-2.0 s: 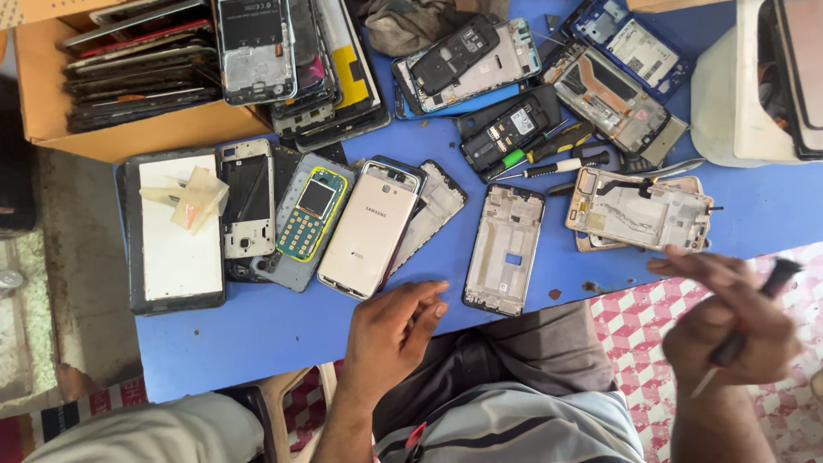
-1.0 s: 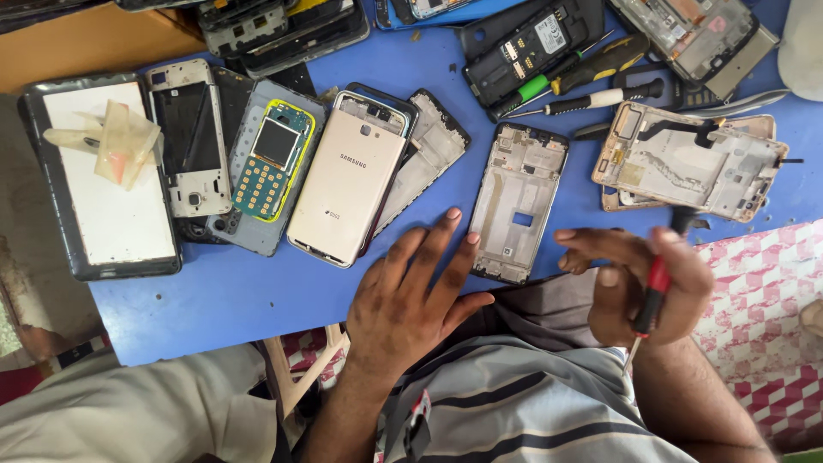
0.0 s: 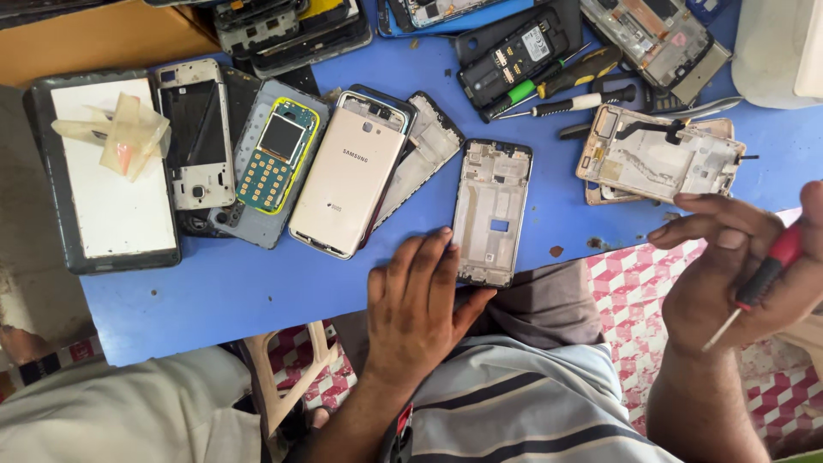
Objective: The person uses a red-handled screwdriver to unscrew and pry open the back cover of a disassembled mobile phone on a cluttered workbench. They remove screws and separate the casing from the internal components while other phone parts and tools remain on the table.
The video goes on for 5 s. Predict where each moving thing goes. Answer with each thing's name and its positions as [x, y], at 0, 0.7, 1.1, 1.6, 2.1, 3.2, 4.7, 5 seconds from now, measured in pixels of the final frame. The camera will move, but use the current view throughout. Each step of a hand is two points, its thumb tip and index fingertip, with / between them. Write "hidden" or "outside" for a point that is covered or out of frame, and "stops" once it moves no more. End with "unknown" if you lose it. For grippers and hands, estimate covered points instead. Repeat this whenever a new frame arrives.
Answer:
red and black screwdriver: [769, 270] [705, 217] [661, 215] [596, 177] [580, 155] [568, 186] [583, 131] [580, 130]
grey phone midframe with black rim: [491, 213] [512, 218] [508, 214] [506, 215] stops
left hand: [495, 287]/[451, 249] [510, 314]/[476, 227] [522, 320]/[479, 207] [504, 295]/[476, 210] [502, 304]/[478, 203] [501, 300]/[478, 201] stops
right hand: [730, 238]/[803, 199] [642, 249]/[751, 192] [599, 218]/[607, 212] [554, 177]/[559, 157] [538, 185]/[554, 124] [529, 178]/[531, 163] [550, 145]/[622, 99] [545, 145]/[618, 93]

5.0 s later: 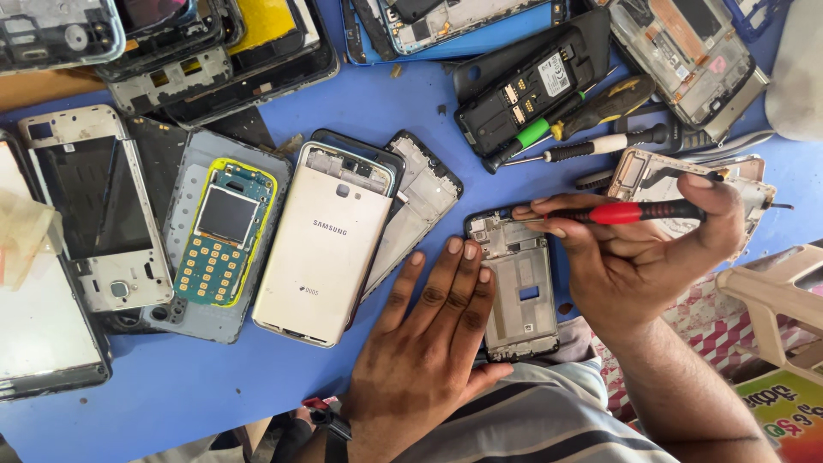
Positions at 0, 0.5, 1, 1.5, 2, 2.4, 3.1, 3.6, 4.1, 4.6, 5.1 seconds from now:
red and black screwdriver: [615, 213] [610, 216] [611, 218] [609, 221] [608, 247] [607, 245] [608, 236] [605, 230] [617, 225] [608, 233] [605, 225]
right hand: [564, 214]/[673, 186] [556, 218]/[662, 191] [554, 217]/[664, 192] [553, 218]/[666, 194] [547, 238]/[640, 235] [544, 236]/[631, 227] [548, 226]/[639, 219] [552, 224]/[639, 215] [561, 220]/[676, 207] [555, 224]/[643, 211] [554, 220]/[645, 210]

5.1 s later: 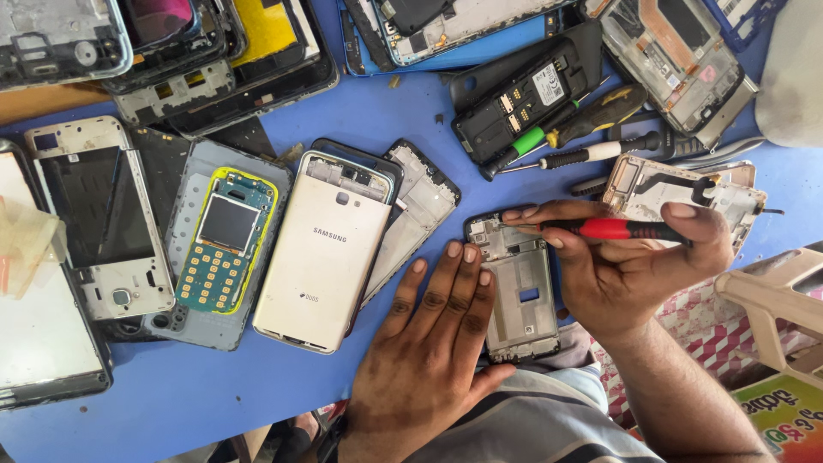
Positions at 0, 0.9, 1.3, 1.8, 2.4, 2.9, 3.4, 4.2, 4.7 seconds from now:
red and black screwdriver: [603, 228] [614, 235] [608, 232] [603, 232] [611, 236] [585, 227] [582, 228] [587, 218] [588, 213]
right hand: [552, 222]/[643, 212] [557, 229]/[659, 220] [556, 224]/[647, 217] [553, 224]/[635, 225] [561, 223]/[679, 213] [539, 215]/[636, 208] [531, 221]/[623, 209] [536, 226]/[543, 202] [541, 214]/[542, 189]

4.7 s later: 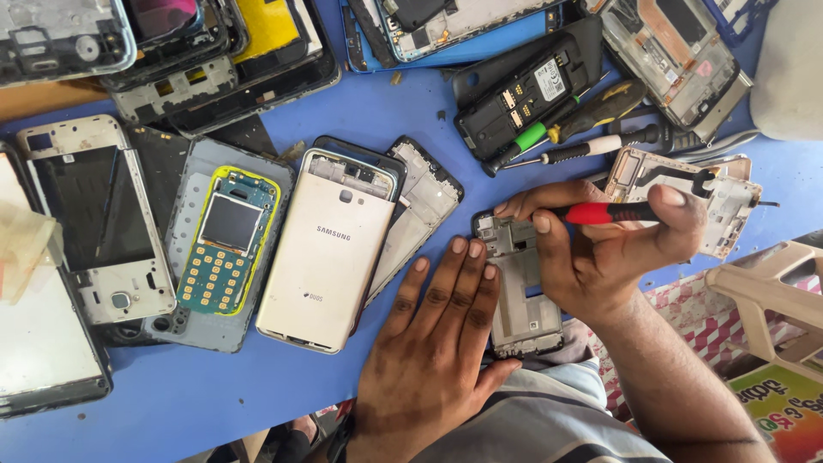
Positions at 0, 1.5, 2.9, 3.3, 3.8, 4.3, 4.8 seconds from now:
red and black screwdriver: [586, 213] [605, 217] [592, 212] stops
grey phone midframe with black rim: [519, 282] [526, 297] [521, 278] stops
left hand: [515, 370]/[488, 267] [519, 386]/[497, 279] [515, 367]/[488, 262] stops
right hand: [539, 215]/[540, 191] [558, 211]/[673, 189] [540, 206]/[598, 189] [542, 207]/[618, 186] [543, 208]/[608, 199] [543, 207]/[612, 190] [538, 213]/[576, 184]

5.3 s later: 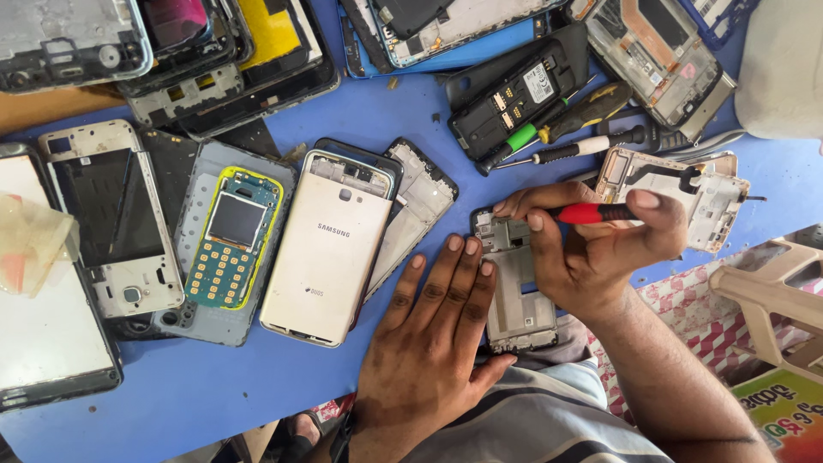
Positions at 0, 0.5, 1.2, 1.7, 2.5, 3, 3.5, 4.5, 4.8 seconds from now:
red and black screwdriver: [579, 213] [585, 212] [588, 216] [585, 209] [589, 204] [592, 209] stops
right hand: [532, 204]/[587, 189] [541, 204]/[596, 195] [543, 208]/[632, 194] [539, 199]/[617, 183] [545, 195]/[604, 187] [549, 200]/[615, 188] [551, 204]/[633, 190] [553, 203]/[646, 188] [552, 206]/[638, 194]

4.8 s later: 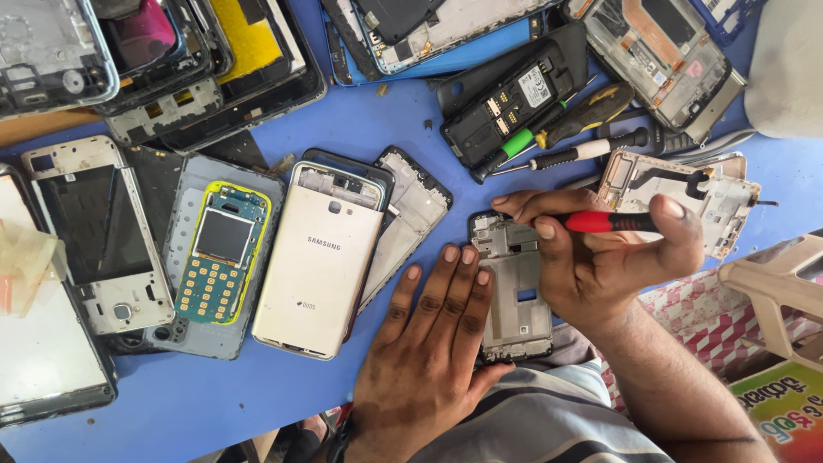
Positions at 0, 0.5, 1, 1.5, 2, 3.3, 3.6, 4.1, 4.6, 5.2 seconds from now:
red and black screwdriver: [588, 221] [585, 218] [583, 223] [587, 225] [580, 223] [585, 223] [582, 232] [584, 236] [581, 242] [583, 248]
right hand: [544, 214]/[630, 205] [540, 207]/[606, 199] [539, 208]/[618, 198] [543, 217]/[639, 199] [540, 213]/[625, 197] [539, 210]/[608, 207] [536, 222]/[617, 213] [535, 228]/[597, 218] [532, 229]/[597, 244] [533, 239]/[550, 222]

